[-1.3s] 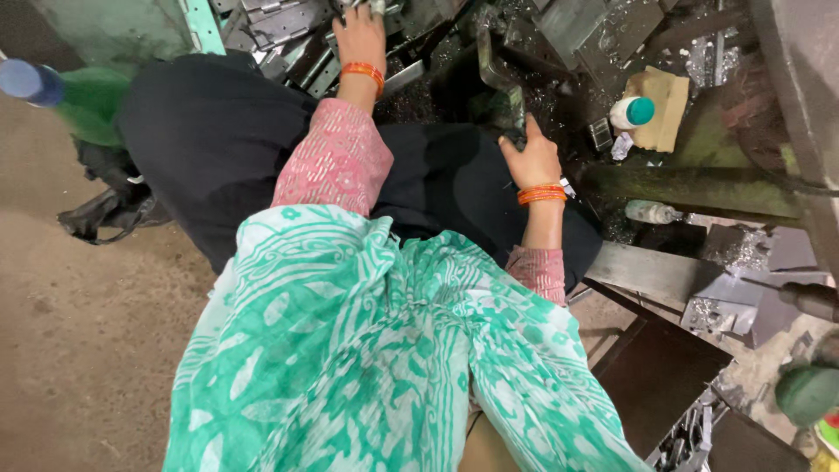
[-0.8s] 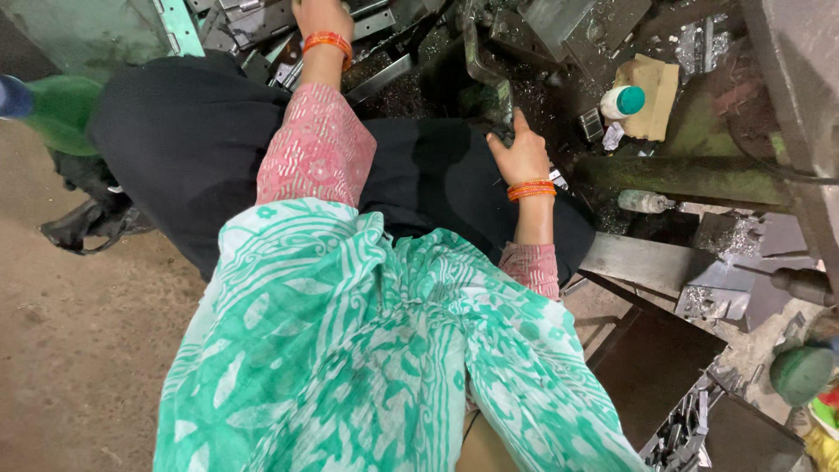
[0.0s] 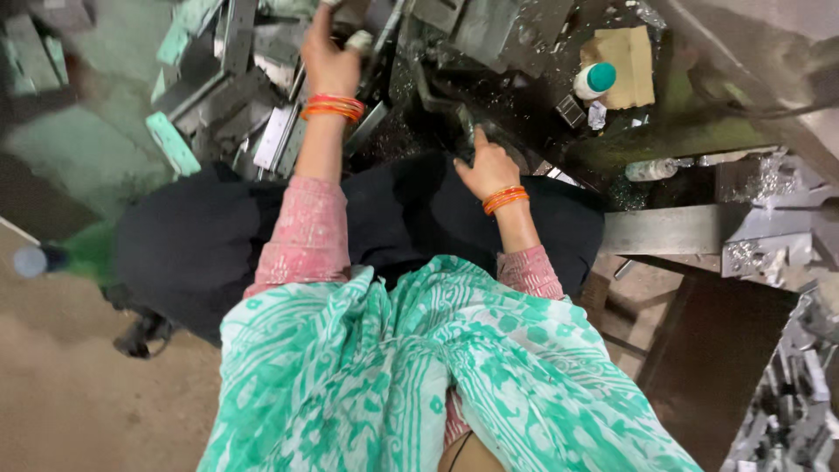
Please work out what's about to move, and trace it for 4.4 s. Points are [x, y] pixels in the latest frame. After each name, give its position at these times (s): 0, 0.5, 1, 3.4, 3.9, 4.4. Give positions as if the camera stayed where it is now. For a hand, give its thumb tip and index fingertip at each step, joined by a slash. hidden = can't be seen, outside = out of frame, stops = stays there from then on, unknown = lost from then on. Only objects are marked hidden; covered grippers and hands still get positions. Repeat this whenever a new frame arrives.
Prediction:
steel hinge: [380, 29] [480, 12] [493, 7] hidden hidden hidden
bent metal lever handle: [454, 109] [460, 117] [467, 114] [466, 122] [461, 133] [468, 114]
left hand: [364, 35]/outside [456, 72]/[455, 29] [481, 53]/[479, 23] unknown
right hand: [457, 164]/[482, 125] [454, 170]/[479, 129] [457, 161]/[482, 129] [460, 172]/[487, 139] [446, 181]/[472, 147] [465, 159]/[487, 130]

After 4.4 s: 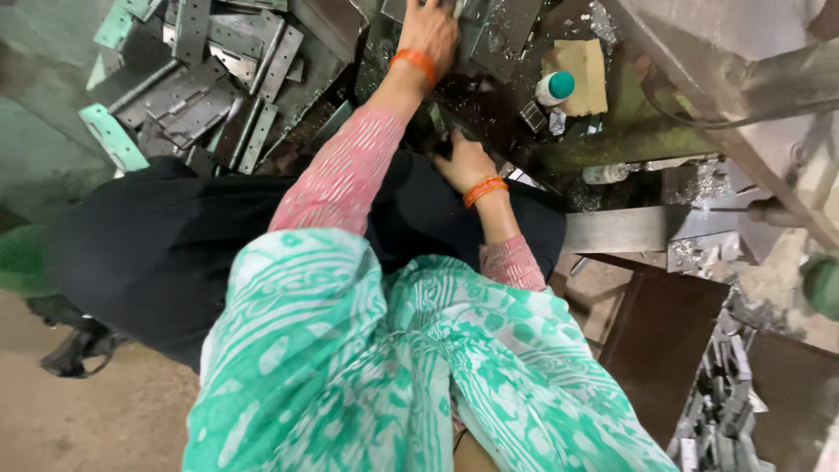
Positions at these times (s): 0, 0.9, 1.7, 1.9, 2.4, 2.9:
steel hinge: hidden [440, 35] [454, 19] [457, 19] [453, 20] hidden
bent metal lever handle: [437, 115] [439, 112] [439, 112] [439, 112] [435, 117] [431, 132]
right hand: [433, 160]/[454, 132] [477, 80]/[484, 61] [448, 102]/[455, 79] [441, 154]/[455, 127] [437, 162]/[447, 133] [424, 193]/[428, 161]

